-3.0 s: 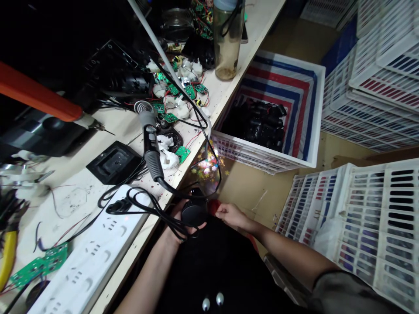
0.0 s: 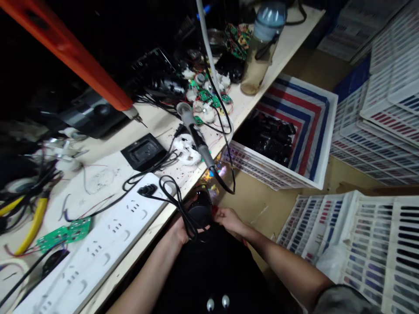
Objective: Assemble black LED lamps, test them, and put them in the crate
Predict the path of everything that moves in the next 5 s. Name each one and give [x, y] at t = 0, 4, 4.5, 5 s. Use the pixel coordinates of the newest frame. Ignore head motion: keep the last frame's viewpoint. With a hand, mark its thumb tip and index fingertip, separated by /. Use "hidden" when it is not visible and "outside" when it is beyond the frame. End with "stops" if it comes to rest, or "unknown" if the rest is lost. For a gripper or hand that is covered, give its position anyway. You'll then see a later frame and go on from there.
right hand: [212, 215]/[212, 213] [197, 194]/[190, 203] [200, 197]/[194, 204] [202, 196]/[195, 205]

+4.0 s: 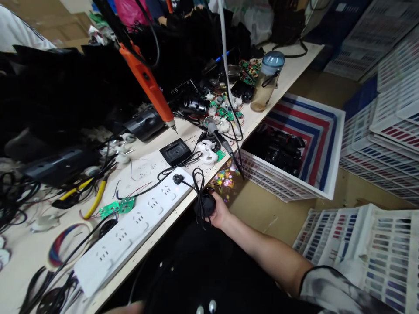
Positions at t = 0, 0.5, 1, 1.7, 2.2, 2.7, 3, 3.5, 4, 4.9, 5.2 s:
black LED projector lamp: [206, 203] [207, 207] [208, 206] [216, 216] [214, 217] [215, 218] [217, 220] [218, 228] [181, 261] [73, 205] [93, 209]
right hand: [210, 192]/[204, 199] [212, 195]/[207, 200] [214, 194]/[207, 201] [218, 200]/[210, 210] [216, 202]/[209, 212] [217, 203]/[209, 213] [218, 205]/[211, 214] [220, 208]/[212, 222] [181, 241]/[175, 248] unknown

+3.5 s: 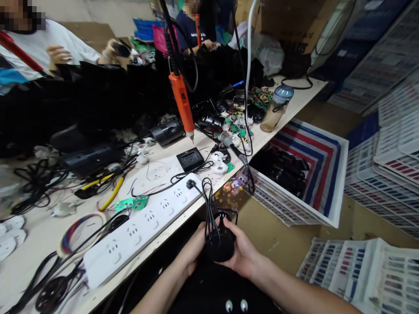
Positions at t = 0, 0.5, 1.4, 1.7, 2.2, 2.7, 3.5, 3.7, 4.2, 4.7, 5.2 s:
black LED projector lamp: [221, 239] [191, 259] [105, 194] [122, 201] [135, 184] [148, 175] [137, 179] stops
gray and black soldering iron: [238, 154] [238, 154] [238, 154] [238, 154] [238, 154] [238, 154] [238, 154] [238, 154] [241, 156] [206, 182] [154, 221]
small green circuit board: [124, 205] [124, 205] [124, 205] [124, 205] [124, 205] [124, 205] [134, 209] [139, 208] [125, 221] stops
left hand: [219, 218]/[223, 228] [189, 257]/[191, 229] [95, 200]/[99, 190] [106, 214]/[118, 192] [124, 200]/[123, 174] [139, 179]/[138, 173] [114, 219]/[118, 221] [111, 217]/[123, 216] [98, 233]/[111, 236] [108, 237]/[111, 250] [105, 240]/[110, 253]
right hand: [224, 219]/[215, 232] [193, 240]/[183, 250] unknown

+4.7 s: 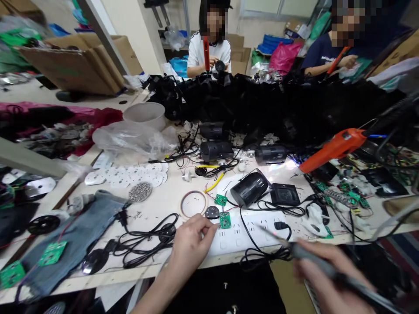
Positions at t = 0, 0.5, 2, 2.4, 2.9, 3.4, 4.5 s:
gray and black soldering iron: [329, 252] [270, 255] [275, 242] [266, 227] [276, 228] [270, 232] [270, 230]
left hand: [216, 224]/[212, 234] [214, 225]/[213, 238] [207, 186]/[210, 184] [223, 206]/[217, 208] [214, 195]/[213, 200] [226, 211]/[221, 217] [221, 212]/[223, 218]

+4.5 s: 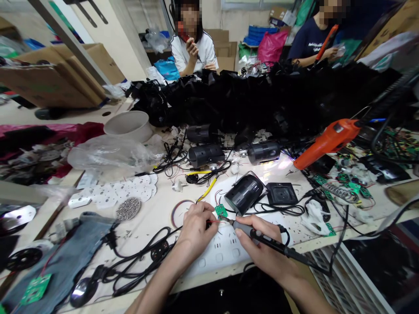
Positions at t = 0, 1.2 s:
gray and black soldering iron: [265, 239] [288, 240]
left hand: [215, 221]/[218, 227] [205, 219]/[208, 224]
right hand: [240, 229]/[236, 224] [265, 229]/[262, 218]

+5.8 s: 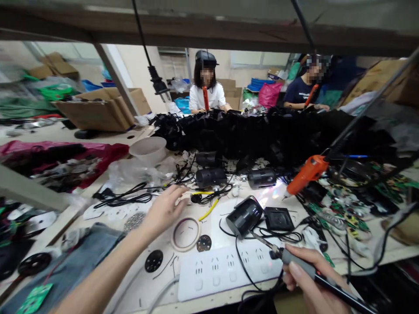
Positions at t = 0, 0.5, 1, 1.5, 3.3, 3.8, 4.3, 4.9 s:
black LED projector lamp: [245, 216] [250, 210] [226, 228] [222, 246] [227, 252] [225, 254] [223, 256] [220, 254]
gray and black soldering iron: hidden [356, 287] outside [367, 249] stops
left hand: [188, 198]/[190, 190] [256, 224]/[243, 194] [236, 236]/[214, 205] [229, 266]/[208, 229] unknown

